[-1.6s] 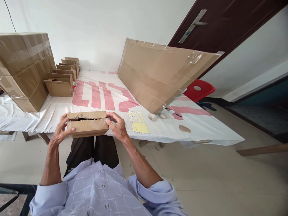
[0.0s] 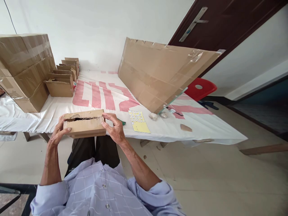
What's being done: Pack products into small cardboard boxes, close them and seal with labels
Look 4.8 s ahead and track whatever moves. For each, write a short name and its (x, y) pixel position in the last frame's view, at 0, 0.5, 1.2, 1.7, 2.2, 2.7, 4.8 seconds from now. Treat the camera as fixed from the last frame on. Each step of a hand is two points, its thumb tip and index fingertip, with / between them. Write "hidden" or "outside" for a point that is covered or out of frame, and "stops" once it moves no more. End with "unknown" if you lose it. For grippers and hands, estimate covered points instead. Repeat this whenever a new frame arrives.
small brown cardboard box: (85, 124) (87, 123) (88, 123) (88, 124) (88, 123) (89, 125) (72, 121)
left hand: (71, 128)/(72, 119) (74, 126)/(75, 118) (76, 126)/(77, 117) (75, 127)/(76, 118) (75, 127)/(73, 113) (79, 134)/(73, 114) (59, 137)/(58, 128)
right hand: (101, 122)/(101, 115) (104, 122)/(103, 114) (105, 122)/(105, 114) (105, 123)/(105, 114) (105, 123)/(103, 116) (104, 125)/(103, 117) (108, 122)/(105, 114)

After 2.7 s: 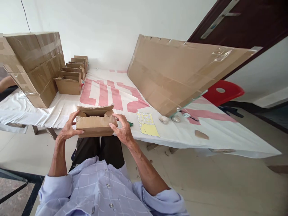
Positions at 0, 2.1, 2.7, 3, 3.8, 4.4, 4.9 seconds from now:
small brown cardboard box: (95, 123) (78, 117) (95, 120) stops
left hand: (85, 131)/(80, 111) (65, 132)/(64, 123) (82, 130)/(80, 112) (87, 127)/(81, 109) (88, 123)/(83, 108) (87, 126)/(84, 109) (88, 127)/(86, 111)
right hand: (110, 123)/(110, 115) (116, 121)/(113, 112) (109, 119)/(110, 110) (113, 115)/(113, 107) (112, 103)/(113, 105) (109, 102)/(117, 105) (110, 104)/(115, 107)

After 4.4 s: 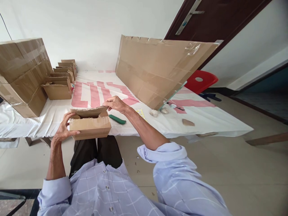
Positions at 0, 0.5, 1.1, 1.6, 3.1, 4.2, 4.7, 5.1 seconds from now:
small brown cardboard box: (90, 124) (90, 125) (90, 125) (86, 123) stops
left hand: (80, 132)/(76, 115) (81, 132)/(78, 116) (81, 131)/(77, 118) (79, 127)/(74, 116) stops
right hand: (99, 105)/(107, 107) (100, 107)/(106, 109) (105, 101)/(107, 105) (137, 111)/(136, 115) (159, 105)/(156, 107) (151, 112)/(150, 111) stops

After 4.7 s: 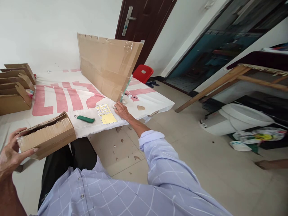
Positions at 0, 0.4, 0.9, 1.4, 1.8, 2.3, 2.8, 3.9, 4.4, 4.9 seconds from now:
small brown cardboard box: (48, 137) (48, 137) (48, 137) (48, 136) (48, 136) (49, 136) (50, 140) (48, 145) (49, 147) (51, 146)
left hand: (37, 146)/(29, 134) (37, 146)/(30, 134) (36, 146)/(30, 135) (36, 146)/(30, 134) (37, 145)/(30, 134) (38, 145)/(30, 134) (40, 150)/(34, 134) (41, 159)/(33, 135) (43, 162)/(33, 137) (44, 165)/(33, 138)
right hand: (116, 109)/(114, 108) (116, 109)/(114, 108) (115, 109)/(115, 106) (115, 108)/(116, 106) (115, 107)/(116, 106) (115, 107)/(115, 106) (113, 105)/(114, 106) (71, 152)/(71, 154) (63, 152)/(60, 149) (69, 141)/(70, 138)

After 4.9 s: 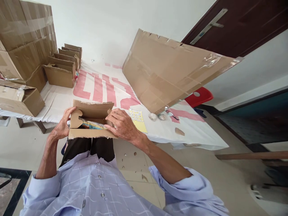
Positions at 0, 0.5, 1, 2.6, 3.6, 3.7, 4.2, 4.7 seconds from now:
small brown cardboard box: (92, 121) (93, 120) (94, 122) (94, 109) stops
light blue snack packet: (92, 125) (92, 125) (91, 127) (111, 87) (99, 65) (102, 61) (93, 77) (94, 74)
left hand: (80, 133)/(77, 108) (81, 133)/(78, 108) (83, 135)/(79, 109) (82, 98)/(75, 77) (70, 64)/(75, 77) (75, 67)/(78, 73) (77, 73)/(73, 84) (77, 70)/(73, 80)
right hand: (104, 124)/(106, 122) (109, 123)/(111, 123) (99, 131)/(102, 126) unknown

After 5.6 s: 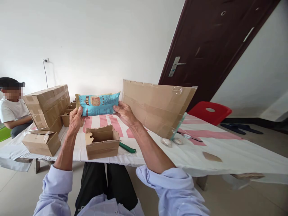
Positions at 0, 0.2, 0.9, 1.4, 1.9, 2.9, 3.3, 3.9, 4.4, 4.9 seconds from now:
small brown cardboard box: (102, 143) (102, 143) (102, 143) (102, 143) (102, 143) (108, 138) (107, 134) (104, 145) (108, 144) (112, 143)
light blue snack packet: (98, 104) (97, 114) (95, 109) (88, 122) (77, 128) (76, 120) stops
left hand: (82, 106)/(82, 113) (88, 110)/(84, 118) (88, 111)/(85, 109) (81, 131)/(78, 130) (83, 134)/(80, 133) (82, 123)/(78, 124) (89, 126)/(89, 122) (88, 146)/(83, 128) (89, 161)/(86, 136) (98, 155)/(91, 138)
right hand: (113, 107)/(111, 105) (106, 115)/(108, 116) (101, 113)/(104, 112) (91, 124)/(95, 122) (88, 124)/(89, 124) (108, 129)/(112, 133) (108, 129)/(117, 128) (108, 135)/(111, 139) (113, 135)/(118, 138) unknown

